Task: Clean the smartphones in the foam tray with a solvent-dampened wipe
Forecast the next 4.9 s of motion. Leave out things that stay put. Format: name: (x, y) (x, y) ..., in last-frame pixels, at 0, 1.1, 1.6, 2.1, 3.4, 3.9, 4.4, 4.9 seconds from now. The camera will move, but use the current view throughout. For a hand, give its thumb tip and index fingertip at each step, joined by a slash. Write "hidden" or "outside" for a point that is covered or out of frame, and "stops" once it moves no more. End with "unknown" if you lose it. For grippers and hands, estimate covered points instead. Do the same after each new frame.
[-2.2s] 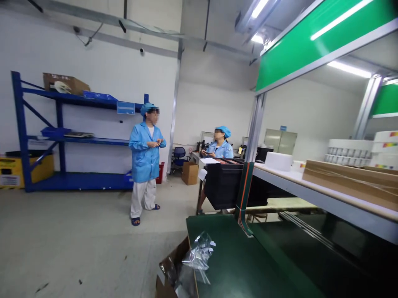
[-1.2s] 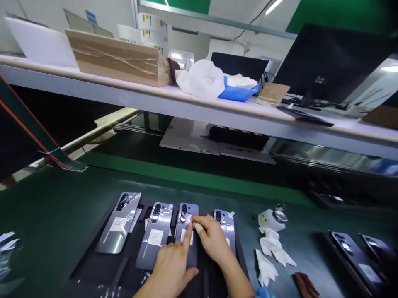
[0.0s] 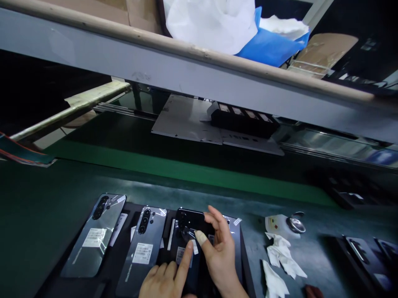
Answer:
gray smartphone with white label: (188, 248) (210, 281) outside outside hidden hidden outside outside
reddish-brown wiping cloth: (314, 292) (314, 292) (314, 292) (314, 292) (296, 218) (302, 222) (309, 227) outside
right hand: (201, 230)/(210, 209) (233, 276)/(244, 252) outside outside (307, 230)/(306, 212) unknown

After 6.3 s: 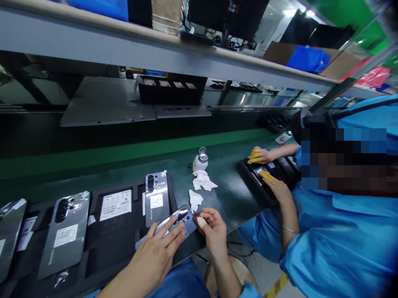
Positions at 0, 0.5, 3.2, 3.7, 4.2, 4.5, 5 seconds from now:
gray smartphone with white label: (64, 234) (64, 234) (75, 229) (30, 256) (86, 278) (105, 281) (109, 287)
gray smartphone with white label: (168, 232) (169, 230) (105, 216) stops
left hand: (168, 249)/(188, 235) (169, 249)/(189, 236) (79, 225)/(47, 208) (4, 241)/(17, 217) (69, 263)/(79, 235) (93, 266)/(102, 236) (104, 267)/(109, 269)

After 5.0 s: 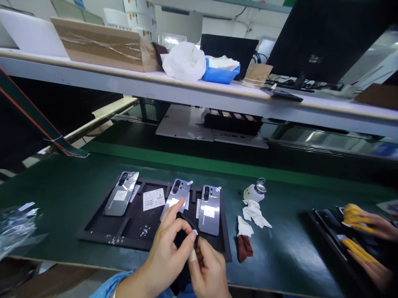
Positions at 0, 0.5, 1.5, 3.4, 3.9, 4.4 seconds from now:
gray smartphone with white label: (183, 252) (184, 253) (220, 249) (206, 244) (210, 245) (212, 245)
reddish-brown wiping cloth: (244, 248) (244, 248) (244, 248) hidden (238, 253) (240, 261)
left hand: (191, 233)/(191, 237) (190, 233)/(190, 239) (227, 261)/(242, 253) (214, 273)/(229, 254) (208, 262)/(235, 254) (209, 263)/(236, 254)
right hand: (191, 253)/(189, 250) (193, 246)/(193, 258) (229, 258)/(224, 262) unknown

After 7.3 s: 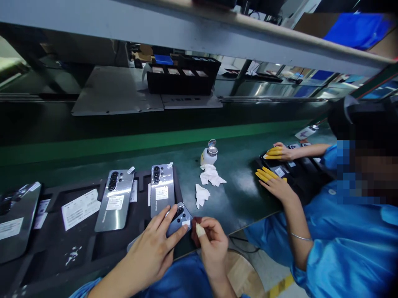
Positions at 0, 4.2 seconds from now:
gray smartphone with white label: (15, 223) (113, 235)
gray smartphone with white label: (164, 231) outside
reddish-brown wiping cloth: (196, 230) (147, 262)
left hand: (166, 244)/(189, 227) (51, 258)/(66, 264)
right hand: (201, 224)/(204, 225) (102, 267)/(99, 239)

